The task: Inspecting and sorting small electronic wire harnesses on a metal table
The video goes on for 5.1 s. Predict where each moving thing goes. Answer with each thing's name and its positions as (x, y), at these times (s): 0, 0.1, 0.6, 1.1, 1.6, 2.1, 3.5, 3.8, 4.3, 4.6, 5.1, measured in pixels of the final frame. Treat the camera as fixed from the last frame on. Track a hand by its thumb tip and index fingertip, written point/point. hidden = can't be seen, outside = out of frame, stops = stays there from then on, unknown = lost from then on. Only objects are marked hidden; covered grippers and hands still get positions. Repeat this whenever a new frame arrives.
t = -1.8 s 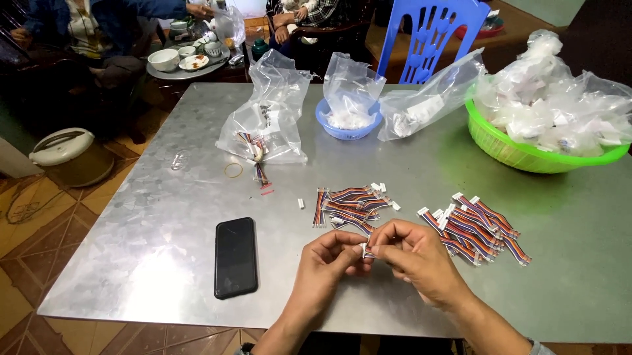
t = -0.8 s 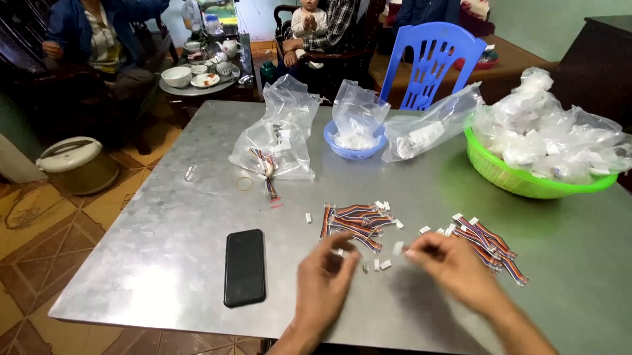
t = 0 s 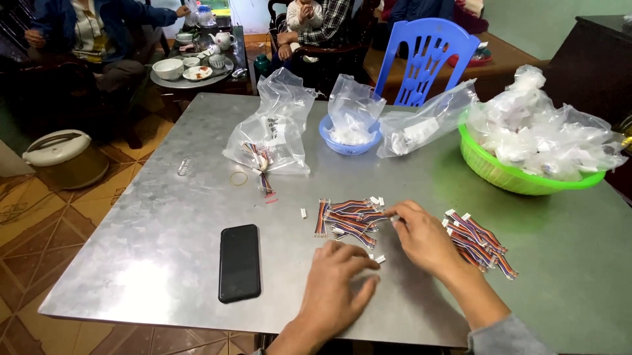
multicolored ribbon wire bundle: hidden hidden (372, 218) (388, 212) (377, 235) (379, 248) (367, 243) (369, 247) (372, 248) (392, 244) (409, 235)
left hand: (377, 277)/(379, 270) (377, 284)/(373, 271) (371, 276)/(368, 262) (368, 269)/(367, 256) (370, 261)/(369, 262) (373, 272)/(372, 285) (365, 261)/(363, 266) (362, 257)/(364, 263) (363, 257)/(365, 264) (357, 253)/(363, 256) (339, 262)/(337, 260)
right hand: (399, 221)/(385, 217) (390, 220)/(380, 211) (380, 227)/(379, 218) (399, 222)/(396, 222) (366, 253)/(366, 255) (367, 261)/(369, 260) (367, 256)/(370, 261) (369, 255)/(375, 262) (370, 255)/(377, 263) (384, 240)/(387, 245) (394, 234)/(393, 236)

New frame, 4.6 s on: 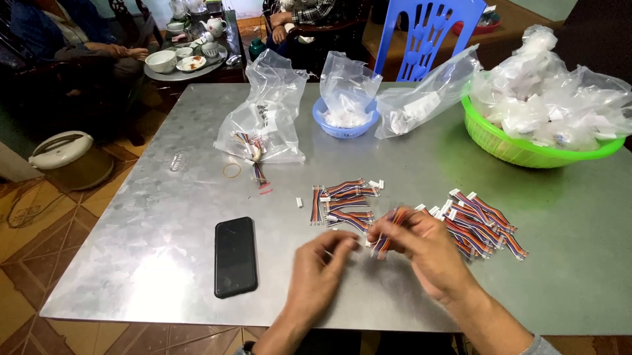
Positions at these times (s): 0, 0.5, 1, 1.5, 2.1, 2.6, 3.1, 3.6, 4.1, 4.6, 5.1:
multicolored ribbon wire bundle: (389, 230) (407, 219) (392, 229) (384, 238) (383, 242) (381, 242) (381, 241) (371, 239) (379, 236) stops
small white connector housing: (334, 229) (333, 231) (349, 238) (353, 238) (357, 239) (359, 240) (361, 239) (353, 243) (363, 246) (359, 241) (359, 241)
left hand: (353, 241)/(359, 243) (337, 250)/(335, 248) (348, 240)/(352, 228) (353, 240)/(357, 227) (357, 241)/(360, 231) (358, 244)/(360, 233) (359, 243)/(362, 234) (359, 248)/(358, 237) (359, 241)/(359, 245) (361, 250)/(362, 230) (360, 248)/(364, 232)
right hand: (380, 225)/(384, 231) (391, 219)/(391, 221) (374, 237)/(376, 239) (370, 246)/(369, 246) (373, 251)/(369, 249) (371, 251)/(370, 253) (369, 250)/(370, 253) (365, 249)/(367, 253) (367, 244)/(366, 243) (375, 248)/(376, 249) (373, 250)/(373, 249)

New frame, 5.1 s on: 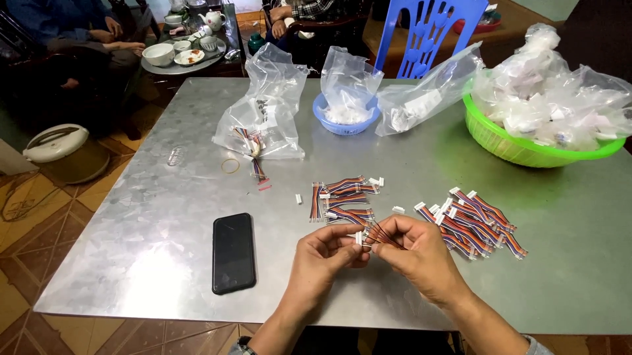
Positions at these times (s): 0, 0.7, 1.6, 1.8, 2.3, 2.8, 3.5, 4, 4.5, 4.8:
left hand: (359, 245)/(363, 229) (361, 242)/(364, 235) (362, 246)/(363, 230) (361, 244)/(363, 228) (360, 245)/(364, 229) (360, 241)/(363, 241) (362, 247)/(366, 230) (362, 246)/(367, 229) (360, 247)/(365, 232) (362, 240)/(365, 243)

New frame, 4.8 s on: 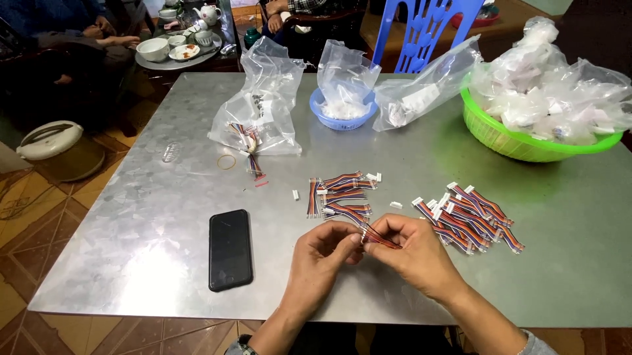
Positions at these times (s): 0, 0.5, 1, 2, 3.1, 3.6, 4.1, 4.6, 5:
right hand: (364, 246)/(367, 248) (367, 240)/(373, 242) (374, 243)/(382, 245) (367, 242)/(369, 242) (374, 240)/(380, 244) (371, 239)/(380, 246) (371, 238)/(376, 244) (368, 239)/(371, 239) (364, 244)/(370, 248)

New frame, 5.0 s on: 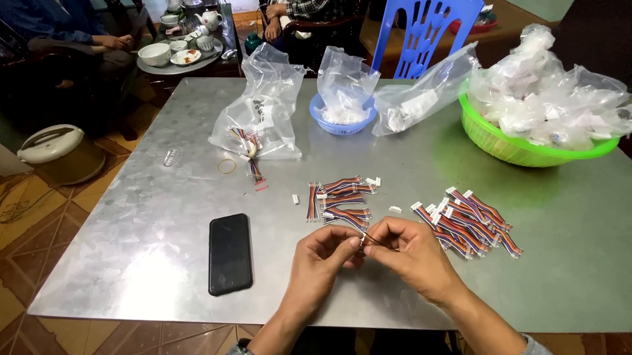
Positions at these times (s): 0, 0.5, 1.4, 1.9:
right hand: (363, 249)/(369, 252) (374, 244)/(381, 246) (373, 247)/(384, 252) (366, 247)/(370, 246)

